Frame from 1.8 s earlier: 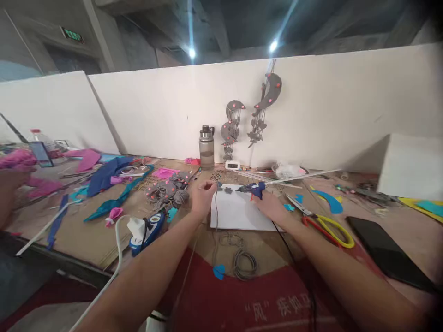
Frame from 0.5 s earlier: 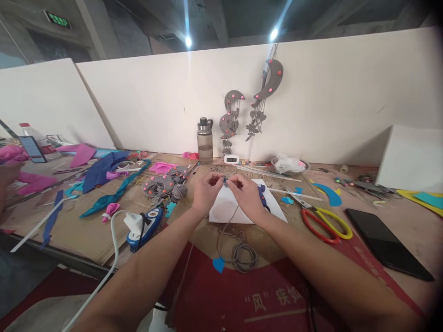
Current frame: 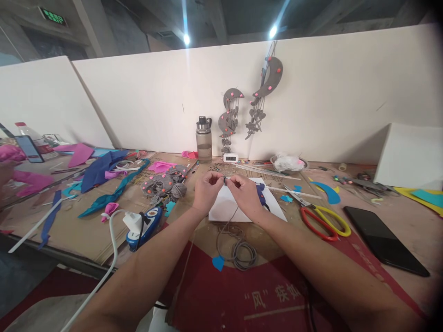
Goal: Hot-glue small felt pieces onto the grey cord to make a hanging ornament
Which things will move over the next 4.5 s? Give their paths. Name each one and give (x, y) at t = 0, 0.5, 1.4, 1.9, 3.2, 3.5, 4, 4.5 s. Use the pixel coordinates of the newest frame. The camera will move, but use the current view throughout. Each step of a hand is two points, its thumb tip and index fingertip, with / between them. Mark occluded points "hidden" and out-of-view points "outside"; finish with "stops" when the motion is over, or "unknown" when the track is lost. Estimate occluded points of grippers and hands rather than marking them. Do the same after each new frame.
blue hot glue gun: (260, 189) (260, 189) (260, 189) (260, 189) (260, 189) (251, 188) (257, 177) (248, 160)
grey cord: (237, 246) (238, 246) (237, 246) (237, 246) (241, 237) stops
small grey-blue felt piece: (226, 180) (227, 180) (225, 182) (224, 180) (208, 168) (218, 174) (224, 182) (218, 178)
left hand: (222, 178)/(223, 179) (225, 180)/(226, 180) (222, 183)/(223, 184) (220, 179)/(221, 180) (206, 168)/(206, 170) (217, 175)/(215, 178) (225, 183)/(221, 186) (218, 177)/(216, 180)
right hand: (228, 180)/(230, 189) (230, 180)/(233, 182) (231, 183)/(229, 179) (229, 184)/(229, 185) (253, 184)/(262, 191) (252, 196)/(260, 194) (260, 187)/(263, 190) (246, 171)/(248, 164)

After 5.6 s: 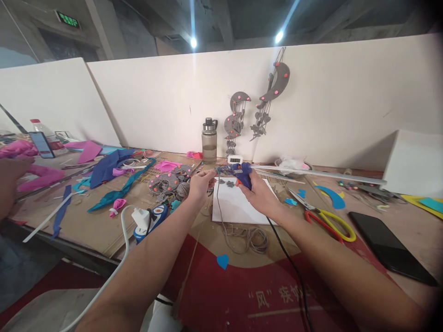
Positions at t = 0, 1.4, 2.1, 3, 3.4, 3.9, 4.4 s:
blue hot glue gun: (242, 172) (241, 173) (260, 177) (267, 191) stops
small grey-blue felt piece: (218, 172) (218, 172) (220, 171) (231, 177) stops
left hand: (218, 172)/(216, 174) (219, 173)/(217, 176) (218, 172)/(217, 175) (226, 178)/(227, 179) (227, 178)/(227, 179) stops
right hand: (242, 184)/(239, 176) (240, 185)/(239, 175) (258, 182)/(264, 188) (234, 182)/(237, 180) (232, 183)/(234, 183) (234, 182)/(235, 182) (235, 181)/(238, 188)

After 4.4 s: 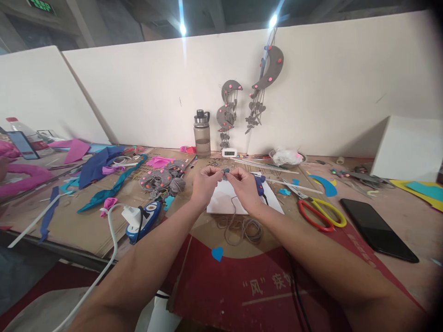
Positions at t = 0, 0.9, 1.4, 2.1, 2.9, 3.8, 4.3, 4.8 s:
small grey-blue felt piece: (226, 171) (228, 173) (229, 175) (231, 174) (226, 175) (225, 181) (226, 179) (217, 176)
left hand: (222, 173)/(222, 175) (227, 172)/(226, 175) (226, 175)/(226, 177) (230, 176)/(231, 177) (224, 174)/(223, 177) (225, 179)/(222, 184) (225, 179)/(221, 184) (218, 173)/(215, 177)

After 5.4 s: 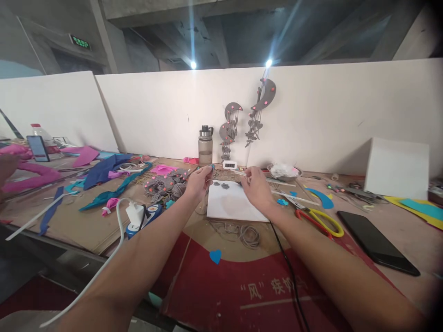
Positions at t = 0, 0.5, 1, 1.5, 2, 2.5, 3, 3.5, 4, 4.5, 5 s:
blue hot glue gun: (255, 188) (253, 187) (252, 174) (237, 175) (236, 178) (236, 178) (237, 178) (237, 178) (237, 179) (236, 179) (250, 183)
small grey-blue felt piece: (213, 168) (225, 184) (221, 181) (212, 172) stops
left hand: (213, 167)/(212, 170) (226, 182)/(224, 186) (221, 179)/(219, 183) (212, 172)/(210, 175) (213, 172)/(210, 175) (214, 173)/(211, 176) stops
right hand: (244, 177)/(245, 176) (250, 193)/(256, 194) (246, 182)/(249, 179) (232, 184)/(233, 180) (231, 187)/(233, 183) (232, 186)/(233, 182) (233, 186)/(234, 181) (232, 186)/(234, 180) (234, 186)/(234, 181) (232, 187)/(233, 182) (246, 186)/(250, 192)

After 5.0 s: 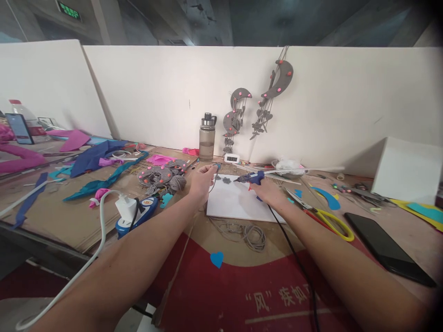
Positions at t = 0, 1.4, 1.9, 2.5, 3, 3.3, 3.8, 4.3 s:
blue hot glue gun: (255, 179) hidden hidden hidden hidden hidden hidden (264, 187)
small grey-blue felt piece: (219, 167) (236, 174) (236, 176) (236, 178) (236, 180) (234, 181) (235, 180) (224, 171)
left hand: (219, 166)/(215, 172) (237, 173)/(233, 179) (234, 178)/(233, 181) (234, 176)/(233, 182) (233, 184)/(235, 183) (230, 187)/(231, 188) (232, 182)/(231, 184) (221, 172)/(221, 173)
right hand: (251, 182)/(255, 189) (243, 175)/(242, 177) (241, 177)/(239, 177) (241, 179)/(239, 181) (240, 184)/(237, 185) (239, 187)/(236, 188) (238, 180)/(235, 181) (234, 183)/(231, 184)

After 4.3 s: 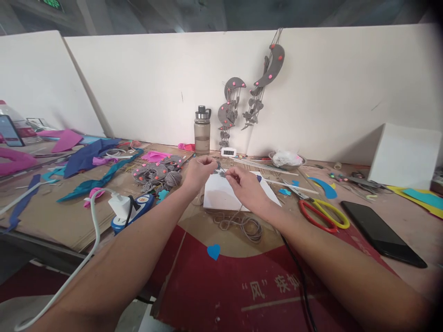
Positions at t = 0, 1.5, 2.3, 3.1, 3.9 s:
blue hot glue gun: (259, 179) hidden (237, 162) (235, 164) (258, 175)
small grey-blue felt piece: (219, 165) (212, 160) (207, 159) (211, 161) (211, 160)
left hand: (216, 166)/(215, 167) (212, 159)/(208, 162) (207, 159)/(202, 161) (212, 162)/(206, 164) (212, 161)/(207, 164)

